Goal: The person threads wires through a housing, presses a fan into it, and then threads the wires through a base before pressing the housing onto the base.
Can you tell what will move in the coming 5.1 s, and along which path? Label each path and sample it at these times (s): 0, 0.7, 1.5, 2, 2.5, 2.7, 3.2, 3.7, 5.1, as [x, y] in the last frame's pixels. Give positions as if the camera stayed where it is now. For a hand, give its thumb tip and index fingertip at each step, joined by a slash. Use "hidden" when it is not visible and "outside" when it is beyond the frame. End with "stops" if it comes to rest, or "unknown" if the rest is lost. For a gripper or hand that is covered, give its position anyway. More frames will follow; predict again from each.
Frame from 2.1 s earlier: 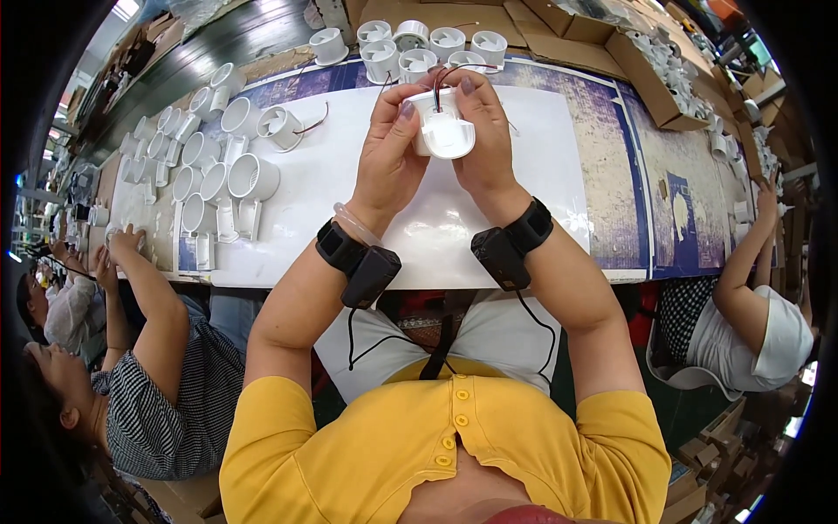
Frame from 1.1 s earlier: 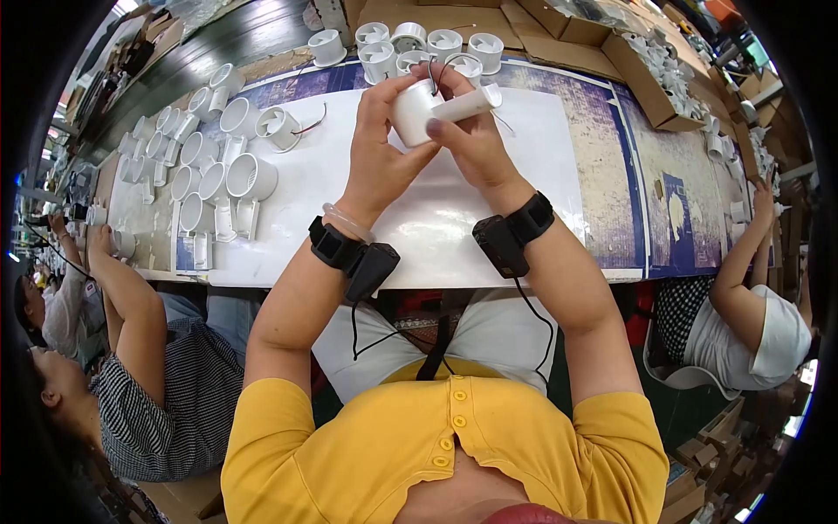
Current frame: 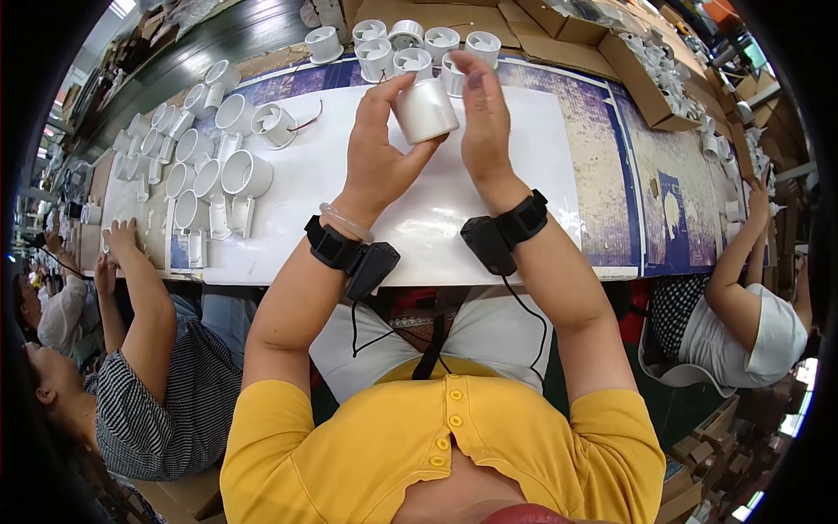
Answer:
white handled housing with fitted fan and wires: [424, 110] [457, 122] [430, 107] [475, 71] [425, 103] [428, 106] [441, 95] [441, 104] [451, 94]
left hand: [438, 136]/[408, 79] [421, 98]/[434, 95] [413, 92]/[422, 77] [404, 87]/[382, 64] [416, 84]/[415, 56] [421, 85]/[416, 64] [456, 98]/[427, 63] [482, 124]/[432, 74] [488, 114]/[442, 62]
right hand: [487, 74]/[467, 57] [511, 84]/[459, 80] [463, 96]/[437, 73] [499, 65]/[507, 43] [447, 90]/[440, 56] [439, 95]/[439, 67] [470, 81]/[452, 64] [471, 76]/[454, 72] [478, 73]/[474, 61]

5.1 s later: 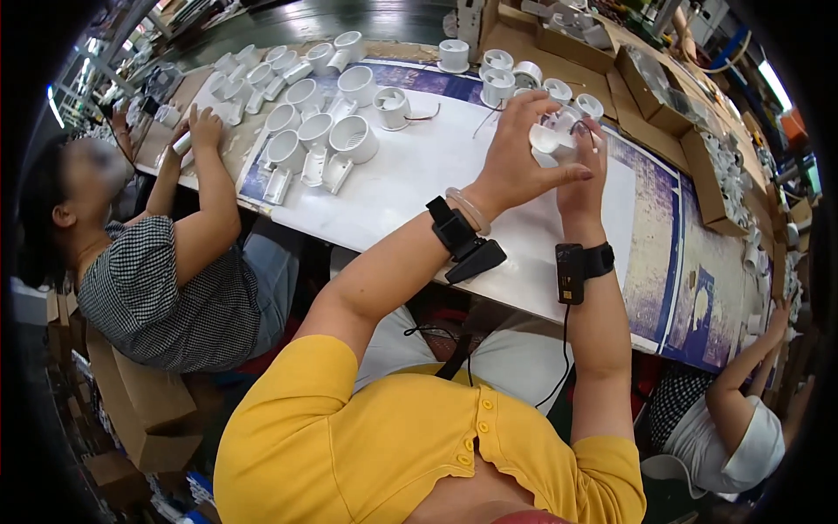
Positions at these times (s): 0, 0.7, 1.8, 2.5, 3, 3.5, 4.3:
white handled housing with fitted fan and wires: [555, 139] [449, 148] [241, 128] stops
white handled housing with grille: [352, 139] [352, 139] [352, 139] [352, 139] [382, 155] [460, 162] [479, 150]
left hand: [582, 165]/[560, 110] [438, 191]/[424, 162] [307, 159]/[287, 140] [337, 178]/[330, 173] [360, 170]/[343, 148] [441, 183]/[426, 139] [439, 140]/[465, 154]
right hand: [581, 129]/[579, 117] [501, 168]/[513, 120] [516, 147]/[508, 125] [505, 153]/[500, 132] [517, 145]/[511, 127] [490, 168]/[480, 132] [504, 177]/[491, 149]

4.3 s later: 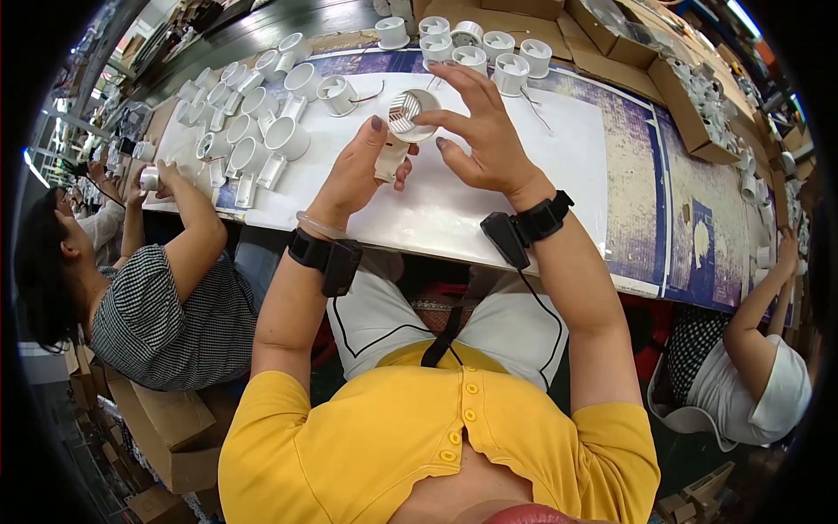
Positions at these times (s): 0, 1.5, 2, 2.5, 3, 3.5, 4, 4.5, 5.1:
white handled housing with grille: [412, 115] [362, 110] [360, 252] [387, 184] [423, 28] [447, 45] [420, 42] [415, 40] [438, 57]
white round fan unit with wires: [511, 73] [511, 73] [511, 73] [511, 73] [504, 74] [461, 104] [461, 104] [461, 102] [520, 60]
left hand: [376, 116]/[410, 124] [352, 122]/[343, 97] [343, 257]/[347, 217] [369, 203]/[368, 169] [380, 46]/[420, 44] [406, 56]/[447, 57] [388, 54]/[431, 52] [379, 51]/[427, 49] [390, 59]/[448, 60]
right hand: [448, 136]/[428, 112] [475, 95]/[464, 79] [471, 93]/[458, 80] [536, 72]/[534, 55] [506, 79]/[518, 59] [531, 80]/[545, 64] [530, 83]/[544, 60] [469, 113]/[479, 89] [533, 74]/[539, 50]

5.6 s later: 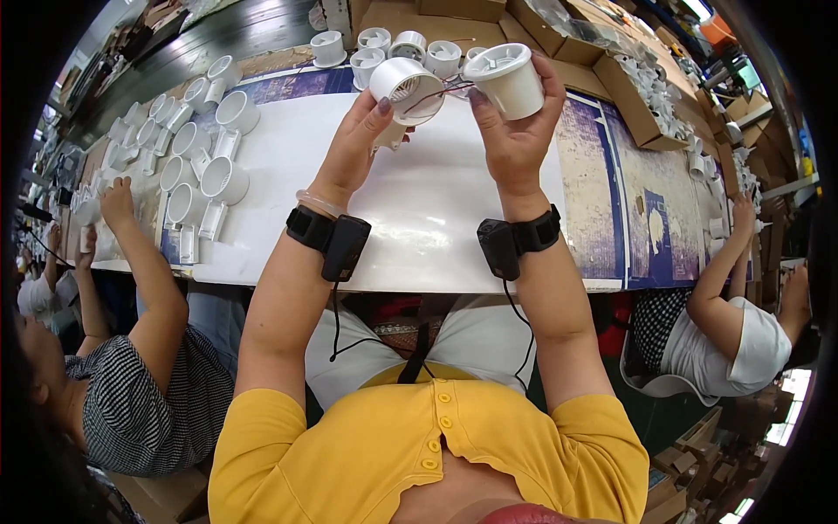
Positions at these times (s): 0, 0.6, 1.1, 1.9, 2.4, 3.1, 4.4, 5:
white handled housing with grille: [407, 92] [403, 91] [395, 86] [391, 80] [384, 83] [380, 80] [407, 96] [412, 106]
white round fan unit with wires: [505, 81] [504, 84] [498, 81] [481, 83] [457, 125] hidden hidden [462, 164]
left hand: [380, 94]/[403, 85] [381, 97]/[400, 84] [397, 104]/[390, 81] [375, 93]/[390, 84] [374, 96]/[385, 83] [371, 96]/[380, 86] [369, 95]/[394, 100] [386, 97]/[400, 103]
right hand: [477, 99]/[534, 58] [465, 101]/[517, 58] [466, 95]/[511, 60] [462, 94]/[484, 60] [447, 129]/[447, 95] [430, 148]/[417, 137] [421, 123]/[416, 117] [435, 136]/[419, 123]

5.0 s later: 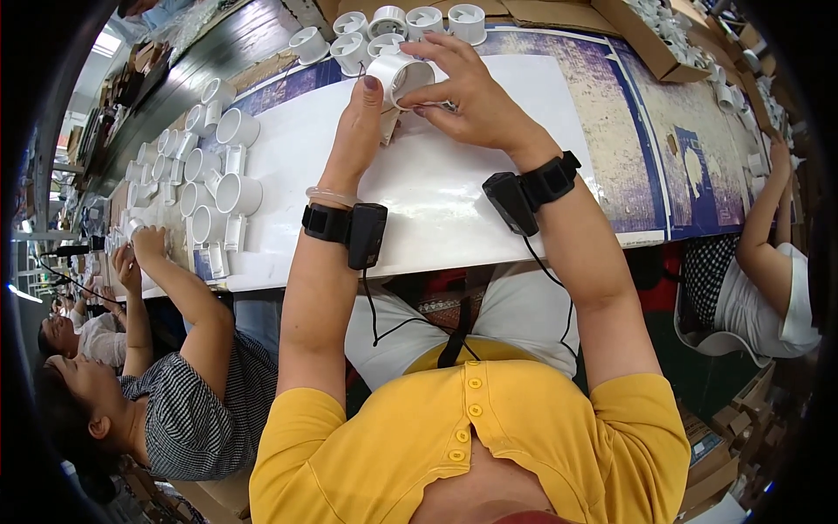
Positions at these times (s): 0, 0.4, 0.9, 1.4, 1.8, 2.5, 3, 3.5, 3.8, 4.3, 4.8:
white handled housing with grille: [399, 80] [393, 74] [389, 70] [376, 71] [383, 71] [396, 76] [405, 82] [410, 88] [412, 92] [407, 83] [413, 84]
left hand: [367, 77]/[391, 79] [401, 91]/[386, 72] [411, 100]/[382, 76] [399, 92]/[366, 78] [400, 99]/[377, 76] [391, 101]/[388, 76] [395, 107]/[397, 80] [398, 108]/[404, 85] [398, 109]/[403, 87] stops
right hand: [430, 105]/[410, 95] [440, 107]/[432, 84] [426, 108]/[417, 90] [417, 98]/[412, 85] [418, 93]/[415, 76] [420, 89]/[421, 81] [415, 101]/[410, 93] [417, 105]/[412, 97] [418, 110]/[410, 102] [419, 111]/[412, 104] [423, 109]/[422, 102]

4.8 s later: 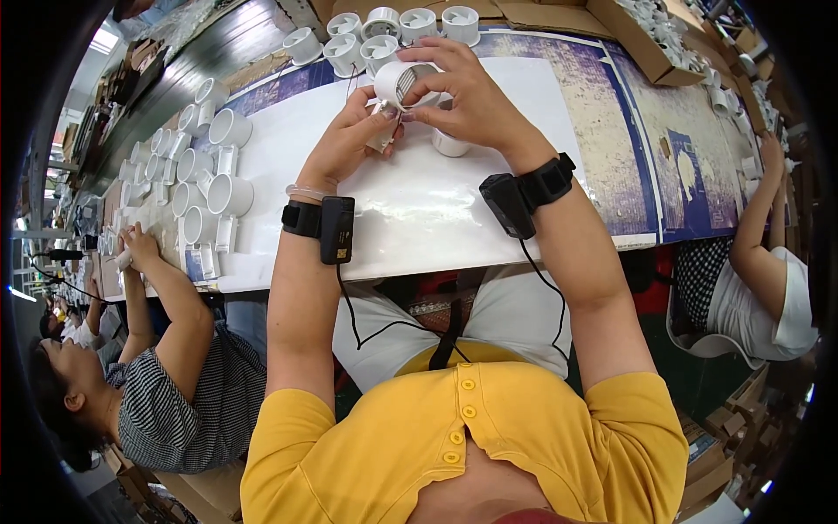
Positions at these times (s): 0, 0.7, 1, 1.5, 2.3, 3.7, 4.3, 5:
white handled housing with grille: [406, 85] [406, 87] [408, 85] [404, 83] [409, 84] [398, 85] [432, 105] [436, 105]
white round fan unit with wires: [450, 140] [450, 140] [450, 140] [450, 140] [450, 140] [404, 91] [400, 112] [401, 109]
left hand: [390, 108]/[391, 91] [394, 111]/[391, 92] [395, 112]/[389, 91] [397, 109]/[386, 88] [400, 109]/[387, 88] [396, 108]/[390, 99] [414, 127]/[425, 129] [410, 123]/[414, 98]
right hand: [415, 111]/[414, 103] [414, 112]/[413, 106] [421, 121]/[418, 101] [422, 115]/[414, 103] [423, 105]/[422, 98] [436, 99]/[410, 67] [443, 107]/[408, 79] [428, 107]/[407, 79]

